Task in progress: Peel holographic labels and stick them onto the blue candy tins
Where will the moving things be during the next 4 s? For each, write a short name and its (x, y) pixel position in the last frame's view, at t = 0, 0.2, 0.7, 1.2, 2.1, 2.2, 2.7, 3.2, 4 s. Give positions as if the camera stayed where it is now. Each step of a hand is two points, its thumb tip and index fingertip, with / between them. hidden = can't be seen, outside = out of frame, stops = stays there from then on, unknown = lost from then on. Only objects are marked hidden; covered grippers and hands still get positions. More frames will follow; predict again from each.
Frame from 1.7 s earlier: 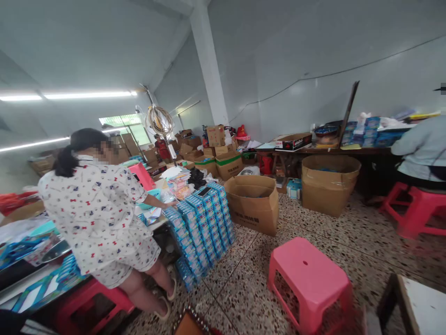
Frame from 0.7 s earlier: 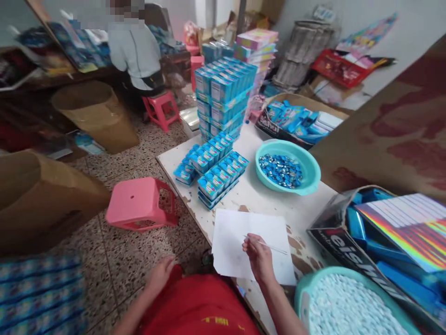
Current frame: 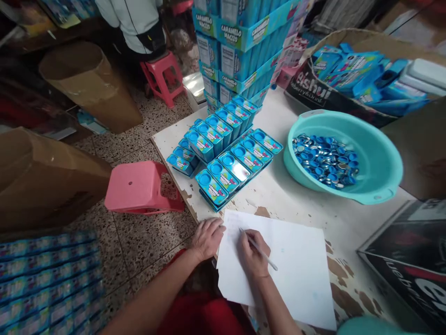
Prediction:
white pen: (259, 249) (257, 250) (254, 248) (259, 249) (257, 247) (258, 248) (287, 238) (332, 289) outside
left hand: (221, 232)/(225, 228) (221, 233)/(225, 228) (221, 232)/(225, 228) (221, 233)/(226, 227) (222, 232)/(226, 226) (221, 232)/(226, 227) (220, 233)/(223, 227) (254, 198)/(259, 199) (284, 305)/(279, 292)
right hand: (244, 232)/(243, 234) (242, 233)/(241, 235) (241, 232)/(239, 234) (244, 231)/(243, 233) (245, 230)/(243, 233) (244, 231)/(243, 234) (265, 225)/(264, 231) (305, 266)/(297, 262) (322, 324)/(307, 311)

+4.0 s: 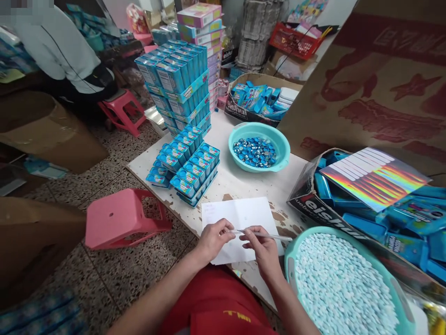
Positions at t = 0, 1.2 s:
left hand: (234, 234)/(233, 231) (209, 243)/(204, 252)
right hand: (245, 229)/(246, 233) (245, 243)/(244, 243)

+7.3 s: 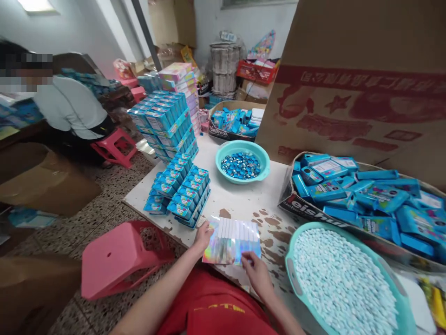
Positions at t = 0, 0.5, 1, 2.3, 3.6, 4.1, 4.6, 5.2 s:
holographic label sheet: (232, 241) (231, 248) (237, 251) (238, 248) stops
holographic label strip: hidden hidden hidden (235, 231) (173, 205) (182, 209) (189, 213) (189, 213)
left hand: (216, 228)/(212, 229) (217, 223)/(217, 225) (220, 224)/(217, 226) (234, 235)/(238, 226) (169, 207)/(172, 207) unknown
right hand: (240, 258)/(239, 260) (220, 224)/(221, 219) (224, 230)/(222, 221) (236, 230)/(240, 240) (181, 209)/(185, 213) unknown

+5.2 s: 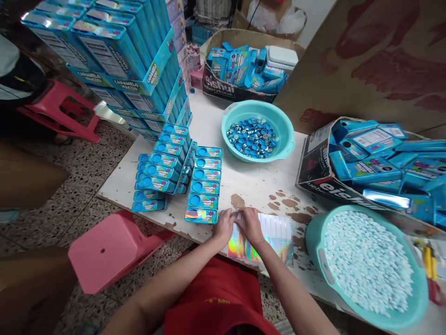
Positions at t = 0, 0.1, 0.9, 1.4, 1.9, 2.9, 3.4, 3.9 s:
holographic label strip: hidden hidden hidden hidden (267, 236) (199, 201) (202, 199) (202, 199)
left hand: (231, 219)/(234, 215) (233, 214)/(237, 214) (234, 211)/(237, 216) (232, 212)/(236, 216) (265, 237)/(263, 219) (186, 200)/(189, 194) (192, 236)/(194, 233) (233, 228)/(232, 229)
right hand: (236, 215)/(236, 212) (236, 217)/(235, 211) (240, 221)/(240, 211) (241, 221)/(239, 223) (281, 244)/(282, 250) (207, 198)/(222, 190) (254, 218)/(256, 209) (280, 245)/(286, 243)

